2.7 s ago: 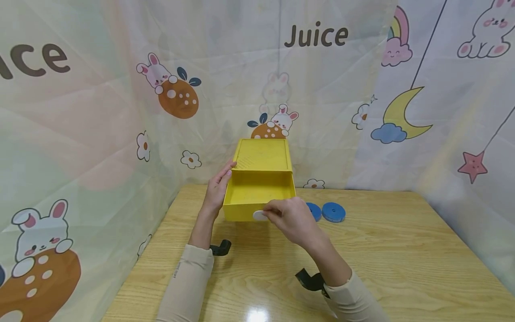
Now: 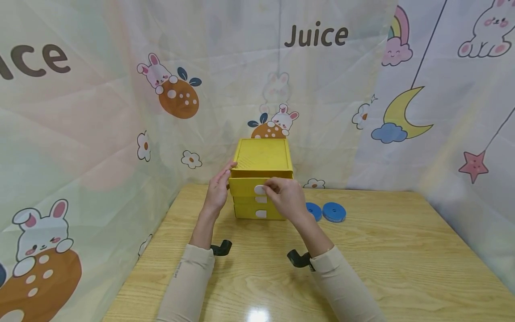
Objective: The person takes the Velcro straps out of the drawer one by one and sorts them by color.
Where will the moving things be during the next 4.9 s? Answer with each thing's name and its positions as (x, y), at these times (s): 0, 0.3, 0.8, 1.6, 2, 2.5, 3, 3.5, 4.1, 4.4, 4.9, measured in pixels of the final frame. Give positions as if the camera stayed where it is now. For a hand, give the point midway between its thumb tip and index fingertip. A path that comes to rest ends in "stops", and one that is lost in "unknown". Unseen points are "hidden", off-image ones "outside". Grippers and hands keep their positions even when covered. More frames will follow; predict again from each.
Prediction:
right hand: (265, 187) (265, 184) (264, 180) (265, 179) (266, 192) (265, 198) (265, 199) (265, 201) (266, 206) (266, 209) (265, 216)

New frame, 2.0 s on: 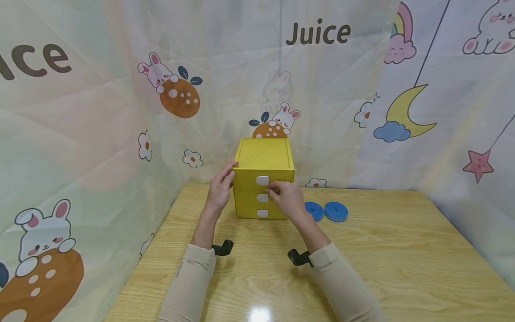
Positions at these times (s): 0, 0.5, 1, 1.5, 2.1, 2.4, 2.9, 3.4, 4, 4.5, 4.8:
yellow drawer with white handle: (262, 198) (263, 198) (262, 198) (263, 200) (263, 201) (262, 203) (262, 205) (261, 209) (261, 218) stops
right hand: (268, 192) (266, 197) (267, 198) (267, 201) (267, 205) (267, 209) (266, 216) (268, 223) (274, 236) (275, 243) (267, 232)

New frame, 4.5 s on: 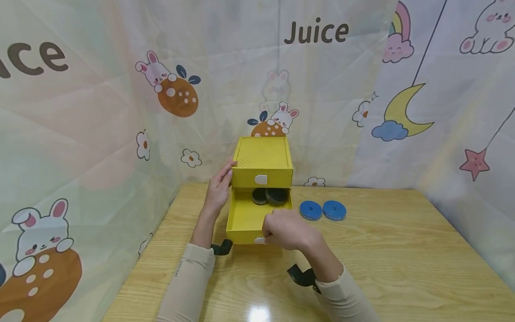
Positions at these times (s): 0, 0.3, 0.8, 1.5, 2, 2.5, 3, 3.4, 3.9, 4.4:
larger black Velcro strap roll: (278, 195) (278, 195) (274, 195) (274, 196) (273, 197) (273, 197) (270, 200) (269, 201) (269, 203) (273, 199)
right hand: (274, 242) (266, 231) (270, 202) (271, 200) (270, 203) (271, 204) (271, 206) (269, 207) (270, 210) (274, 208)

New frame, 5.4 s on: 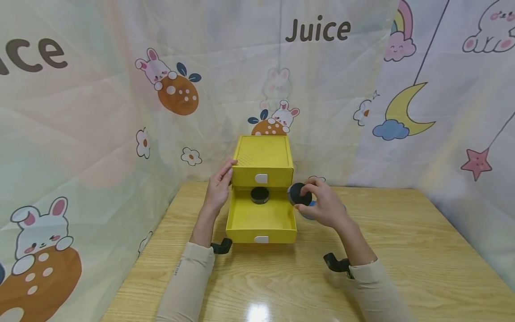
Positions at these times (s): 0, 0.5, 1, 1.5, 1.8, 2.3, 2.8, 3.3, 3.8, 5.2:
larger black Velcro strap roll: (300, 194) (325, 200) (335, 210) (340, 224) stops
right hand: (301, 204) (326, 207) (336, 218) (345, 231) (345, 233) (343, 233) (343, 233) (330, 201) (310, 192) (267, 201)

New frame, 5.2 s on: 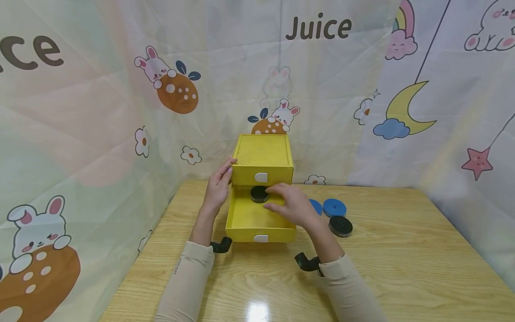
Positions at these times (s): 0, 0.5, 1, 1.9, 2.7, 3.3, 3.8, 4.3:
smaller black Velcro strap roll: (259, 194) (259, 194) (259, 194) (263, 200) (265, 208) (266, 202) (276, 196) (291, 193)
right hand: (267, 200) (264, 203) (261, 205) (263, 211) (265, 213) (266, 207) (277, 202) (292, 200)

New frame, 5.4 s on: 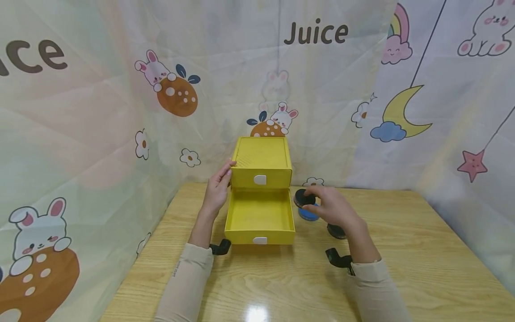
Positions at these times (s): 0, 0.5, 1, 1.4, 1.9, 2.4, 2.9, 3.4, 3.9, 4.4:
smaller black Velcro strap roll: (304, 199) (311, 211) (314, 220) (316, 223) (314, 227) stops
right hand: (305, 205) (312, 217) (314, 225) (317, 227) (316, 231) (317, 233) (308, 211) (284, 219) (264, 248) (261, 247)

